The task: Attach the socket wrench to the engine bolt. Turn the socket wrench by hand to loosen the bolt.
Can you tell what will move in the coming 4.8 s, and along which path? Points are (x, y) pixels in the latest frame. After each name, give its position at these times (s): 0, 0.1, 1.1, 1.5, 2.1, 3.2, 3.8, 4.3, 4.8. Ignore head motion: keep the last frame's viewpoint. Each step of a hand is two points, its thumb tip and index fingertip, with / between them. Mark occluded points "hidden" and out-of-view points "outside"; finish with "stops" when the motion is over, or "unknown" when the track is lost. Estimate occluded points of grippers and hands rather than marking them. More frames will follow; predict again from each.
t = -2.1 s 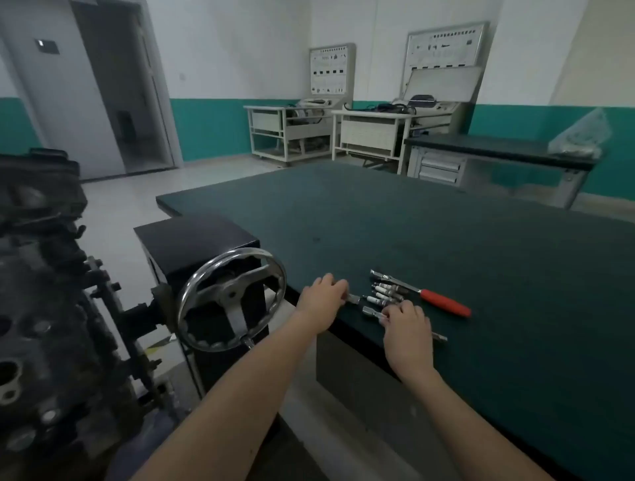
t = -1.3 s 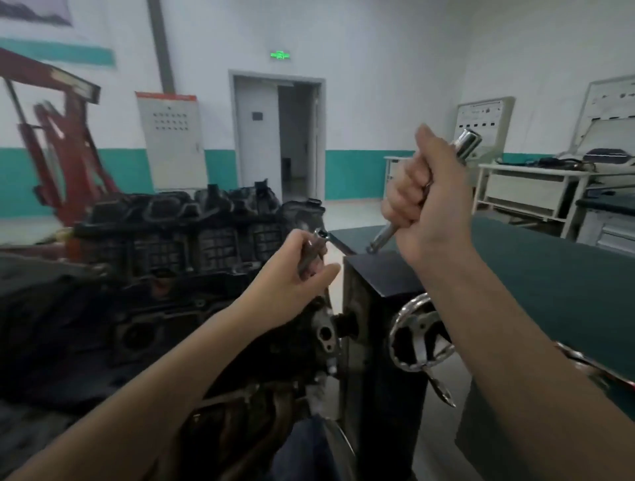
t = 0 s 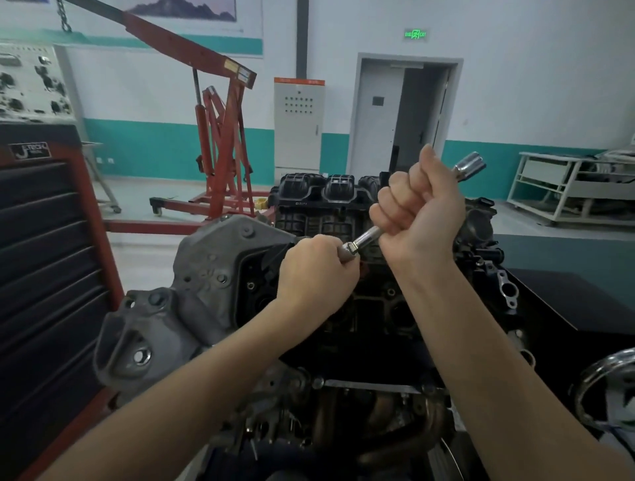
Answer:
chrome socket extension bar: (415, 205) (419, 211) (456, 217) (458, 221) hidden hidden hidden hidden hidden
deep metal socket: (343, 254) (344, 258) (371, 249) hidden hidden hidden hidden hidden hidden
left hand: (346, 250)/(333, 273) (351, 253)/(335, 283) (398, 251)/(372, 262) (382, 247)/(363, 273) unknown
right hand: (419, 150)/(428, 202) (420, 159)/(428, 213) (469, 165)/(475, 215) (467, 169)/(475, 218) unknown

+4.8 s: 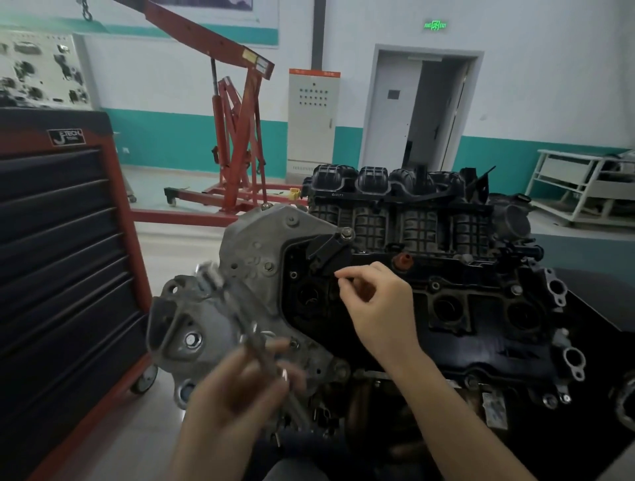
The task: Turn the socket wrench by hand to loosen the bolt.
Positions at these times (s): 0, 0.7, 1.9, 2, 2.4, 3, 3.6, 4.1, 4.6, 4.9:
chrome socket extension bar: hidden (291, 264) (296, 268) (298, 272) (317, 273) (301, 281) (305, 280) (303, 281) (310, 281) (311, 283)

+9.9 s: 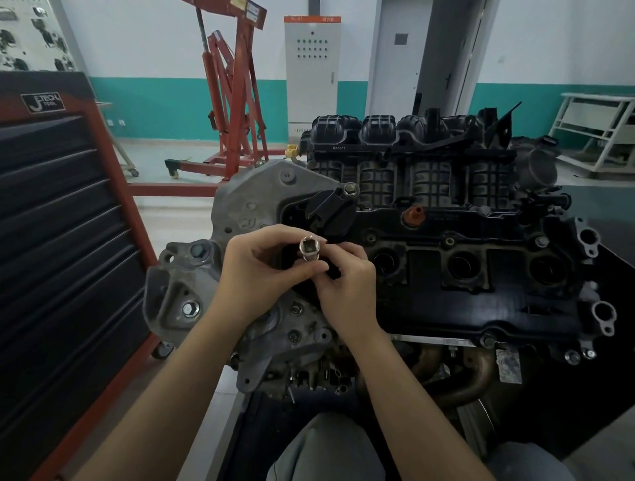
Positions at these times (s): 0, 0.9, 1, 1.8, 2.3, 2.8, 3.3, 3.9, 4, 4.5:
left hand: (324, 263)/(321, 239) (317, 258)/(311, 237) (317, 260)/(317, 236) (318, 260)/(318, 234) (320, 265)/(321, 239) (324, 266)/(321, 241) (323, 264)/(316, 240) (316, 253)/(315, 223) stops
right hand: (307, 258)/(306, 245) (303, 254)/(305, 245) (305, 255)/(304, 240) (305, 254)/(304, 238) (309, 256)/(306, 243) (308, 259)/(308, 249) (303, 257)/(305, 247) (307, 257)/(305, 239) (306, 256)/(303, 238) (296, 268)/(301, 252)

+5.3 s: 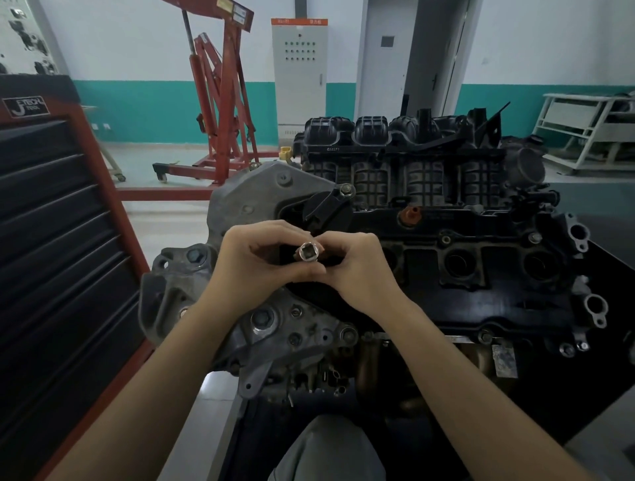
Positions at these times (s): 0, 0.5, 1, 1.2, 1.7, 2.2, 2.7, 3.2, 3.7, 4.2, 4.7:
chrome socket extension bar: (309, 253) (302, 243) (298, 237) (300, 243) (303, 244) (310, 243) (297, 231) (305, 239) stops
left hand: (324, 268)/(322, 237) (315, 255)/(313, 230) (310, 252)/(311, 218) (320, 259)/(316, 234) (319, 260)/(311, 233) (317, 258)/(313, 228) (310, 249)/(308, 214) (315, 258)/(312, 218) (323, 266)/(321, 231) (326, 259)/(317, 234) (320, 257)/(316, 233)
right hand: (295, 270)/(298, 251) (296, 265)/(296, 240) (301, 260)/(293, 237) (301, 263)/(297, 247) (295, 267)/(296, 247) (298, 264)/(295, 243) (306, 258)/(297, 238) (304, 263)/(300, 247) (301, 270)/(302, 250) (300, 267)/(301, 249) (299, 265)/(297, 245)

